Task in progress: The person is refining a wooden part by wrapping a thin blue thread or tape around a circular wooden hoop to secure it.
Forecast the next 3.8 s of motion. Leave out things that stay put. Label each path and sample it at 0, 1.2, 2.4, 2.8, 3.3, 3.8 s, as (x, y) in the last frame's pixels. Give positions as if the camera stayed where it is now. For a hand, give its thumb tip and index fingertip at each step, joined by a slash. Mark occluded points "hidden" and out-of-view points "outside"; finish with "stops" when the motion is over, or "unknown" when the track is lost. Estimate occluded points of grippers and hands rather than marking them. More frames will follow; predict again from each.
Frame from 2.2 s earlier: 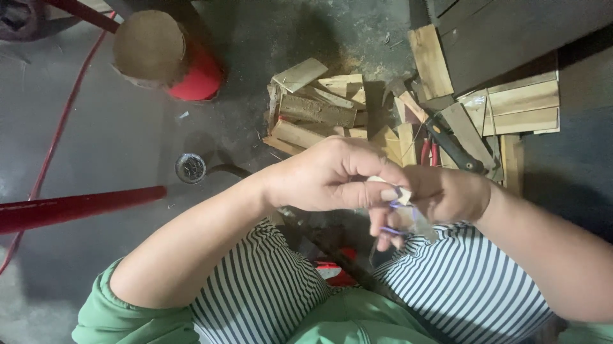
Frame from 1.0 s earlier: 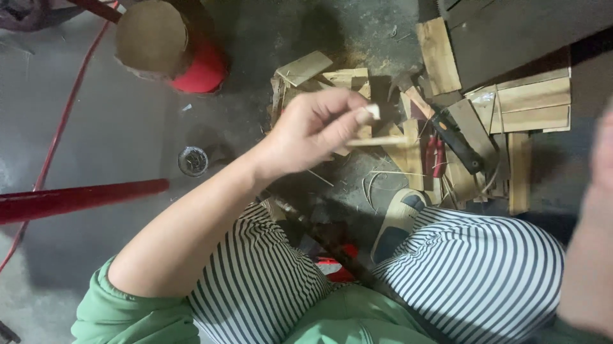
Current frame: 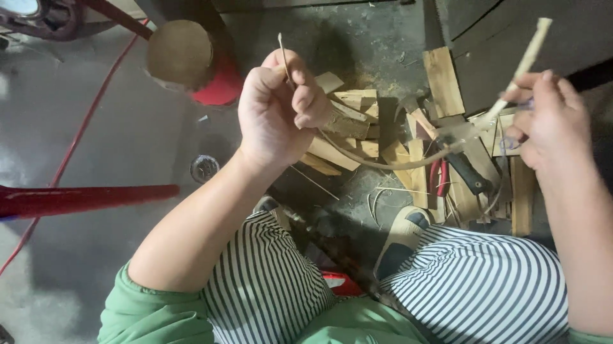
thin wooden strip hoop: (421, 161) (407, 159) (434, 118) (448, 120) (439, 125) (440, 128)
thin blue thread: (512, 141) (488, 163) (513, 136) (536, 118) (522, 116) (509, 115)
left hand: (283, 68)/(291, 81) (365, 143)/(365, 146) (357, 99)/(371, 107) (351, 94)/(366, 105) (337, 83)/(352, 95) (312, 69)/(330, 80)
right hand: (548, 75)/(527, 75) (461, 138)/(455, 144) (526, 87)/(544, 64) (487, 91)/(515, 84) (469, 81)/(468, 90) (475, 97)/(479, 96)

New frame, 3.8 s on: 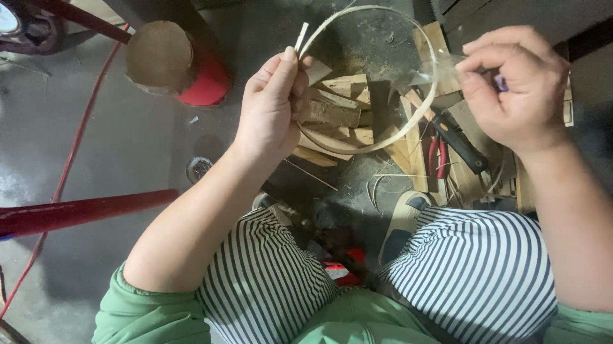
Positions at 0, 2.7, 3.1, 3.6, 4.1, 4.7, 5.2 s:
thin wooden strip hoop: (426, 103) (425, 89) (440, 84) (454, 60) (405, 63) (464, 45) (402, 86)
left hand: (288, 53)/(308, 63) (274, 48)/(298, 64) (278, 48)/(296, 67) (324, 60)/(315, 24) (385, 101)/(394, 60) (378, 85)/(382, 64) (324, 80)/(336, 20)
right hand: (463, 68)/(467, 66) (591, 193)/(589, 186) (442, 94)/(445, 72) (479, 69)/(467, 55) (419, 57)/(419, 60) (407, 79)/(401, 81) (414, 88)/(408, 78)

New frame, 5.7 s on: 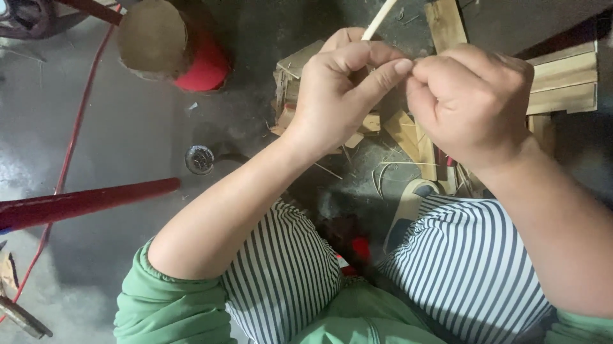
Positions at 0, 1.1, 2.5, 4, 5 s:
thin wooden strip hoop: (381, 17) hidden (458, 87) (431, 129) (436, 146)
left hand: (403, 71)/(401, 67) (197, 161)/(200, 161) outside (412, 116)/(410, 125) (394, 84)/(396, 104)

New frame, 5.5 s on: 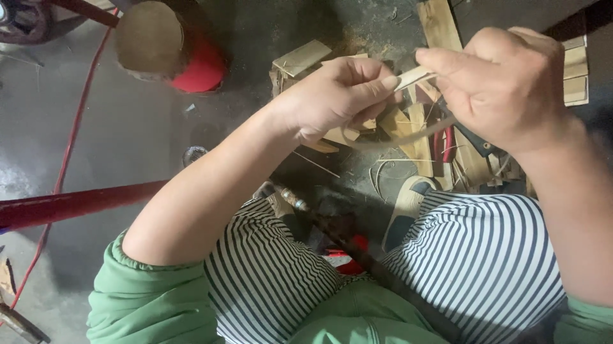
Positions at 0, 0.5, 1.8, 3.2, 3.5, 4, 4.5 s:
thin wooden strip hoop: (421, 132) (417, 77) (481, 62) (466, 57) (442, 52) (423, 48) (440, 55)
thin blue thread: hidden (516, 60) hidden (487, 122) (452, 136) (442, 145) (438, 141)
left hand: (394, 85)/(394, 104) (384, 60)/(388, 82) (388, 86)/(400, 91) (433, 120)/(444, 107) (423, 109)/(428, 92) (430, 119)/(433, 99) (436, 128)/(446, 110)
right hand: (438, 62)/(425, 50) (477, 63)/(491, 29) (508, 117)/(509, 102) (498, 134)/(497, 121) (484, 152)/(482, 144) (469, 166)/(477, 185) (464, 171)/(461, 183)

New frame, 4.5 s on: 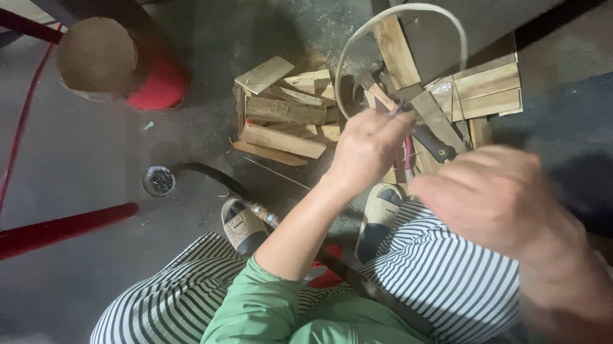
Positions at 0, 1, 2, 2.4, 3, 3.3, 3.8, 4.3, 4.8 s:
thin wooden strip hoop: (402, 57) (432, 72) (415, 88) (403, 82) (412, 92) (411, 99) (407, 98) (412, 92) (400, 89)
thin blue thread: (406, 143) (435, 148) (415, 99) (380, 117) (414, 134) (425, 145) (422, 135) (369, 102) (371, 114)
left hand: (404, 129)/(412, 112) (430, 166)/(435, 160) (380, 114)/(381, 111) (361, 102)/(360, 96) (408, 146)/(409, 146) (416, 173)/(425, 166) (413, 158)/(416, 157) (369, 108)/(364, 104) (362, 102)/(360, 97)
right hand: (431, 173)/(429, 185) (436, 101)/(434, 95) (421, 121)/(429, 99) (408, 140)/(391, 138) (446, 96)/(433, 87) (440, 109)/(437, 102) (435, 100)/(428, 75) (378, 132)/(384, 112) (394, 130)/(376, 133)

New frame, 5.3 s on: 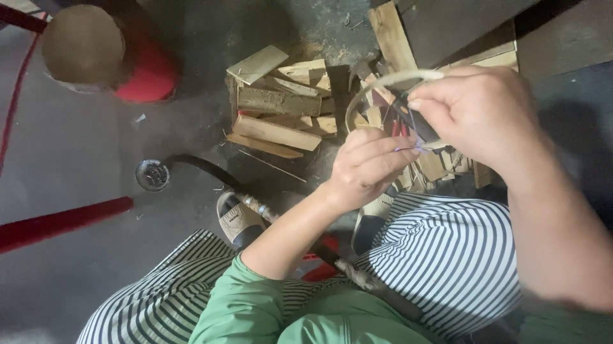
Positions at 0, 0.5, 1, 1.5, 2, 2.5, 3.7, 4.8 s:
thin wooden strip hoop: (397, 100) (396, 104) (407, 81) (384, 67) (398, 93) (397, 94) (401, 98) (397, 77)
thin blue thread: (414, 134) (413, 120) (372, 98) (366, 106) (415, 132) (360, 93) (427, 136) (375, 97)
left hand: (408, 158)/(414, 149) (398, 144)/(413, 133) (372, 102)/(362, 88) (354, 99)/(350, 86) (416, 174)/(427, 166) (365, 114)/(367, 99) (420, 165)/(433, 160) (373, 108)/(364, 88)
right hand: (428, 97)/(417, 90) (423, 94)/(420, 77) (383, 122)/(382, 122) (394, 133)/(377, 134) (419, 103)/(409, 99) (415, 105)/(410, 97) (426, 108)/(418, 116) (394, 101)/(386, 111)

